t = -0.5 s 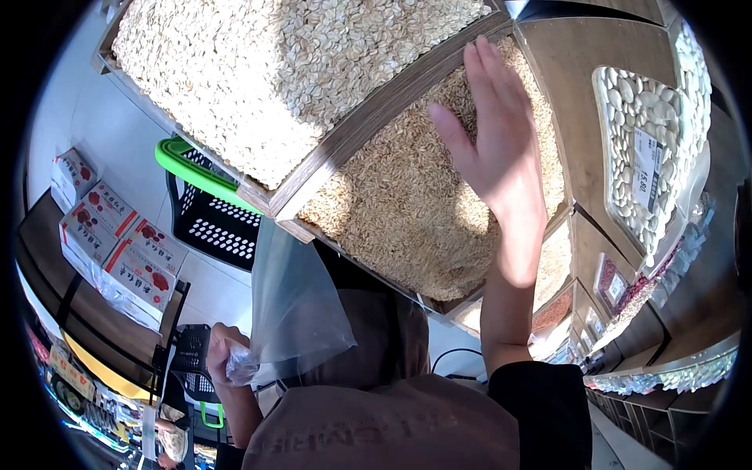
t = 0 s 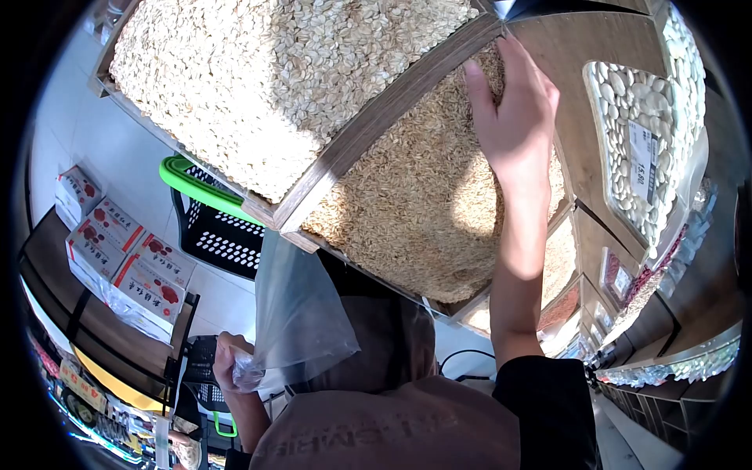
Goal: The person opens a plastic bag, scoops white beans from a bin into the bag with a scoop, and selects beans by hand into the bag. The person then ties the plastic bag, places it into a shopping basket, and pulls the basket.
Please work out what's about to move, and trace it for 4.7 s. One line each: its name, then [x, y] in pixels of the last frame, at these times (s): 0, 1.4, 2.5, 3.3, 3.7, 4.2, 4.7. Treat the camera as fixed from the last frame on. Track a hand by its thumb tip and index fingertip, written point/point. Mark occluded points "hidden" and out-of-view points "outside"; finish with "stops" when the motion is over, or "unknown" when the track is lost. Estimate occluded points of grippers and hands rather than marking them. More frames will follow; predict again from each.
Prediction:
clear plastic bag: [297, 317] [346, 361] [254, 340] [248, 228] [272, 206] [272, 206] [239, 240]
black shopping basket with green handle: [223, 229] [223, 229] [223, 229] [223, 229] [223, 229] [237, 272] [240, 357]
left hand: [221, 349]/[230, 355] outside/[345, 448] [246, 359]/[247, 353] [256, 247]/[254, 239] [261, 252]/[264, 252] [241, 201]/[265, 189] [309, 374]/[307, 369]
right hand: [471, 68]/[505, 39] [373, 402]/[404, 357] [245, 389]/[240, 384] [260, 249]/[259, 243] [274, 248]/[275, 246] [283, 301]/[283, 299] [318, 379]/[336, 382]

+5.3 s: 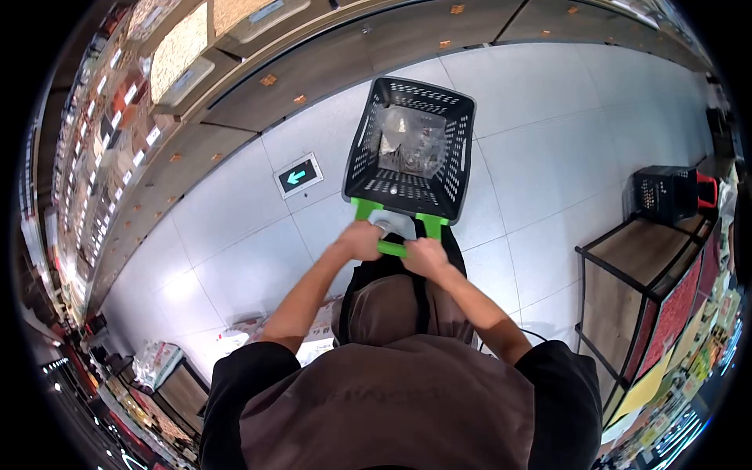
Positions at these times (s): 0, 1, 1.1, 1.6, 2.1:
clear plastic bag: [396, 132] [486, 97] [494, 95] [540, 83] [554, 76]
black shopping basket with green handle: [411, 149] [522, 90] [534, 87] [586, 65] [604, 57]
left hand: [377, 248]/[373, 243] [467, 97]/[461, 90] [488, 93]/[481, 86] [566, 76]/[564, 75] [591, 59]/[592, 60]
right hand: [406, 253]/[411, 252] [467, 99]/[468, 105] [487, 95]/[487, 101] [570, 81]/[571, 87] [598, 74]/[599, 81]

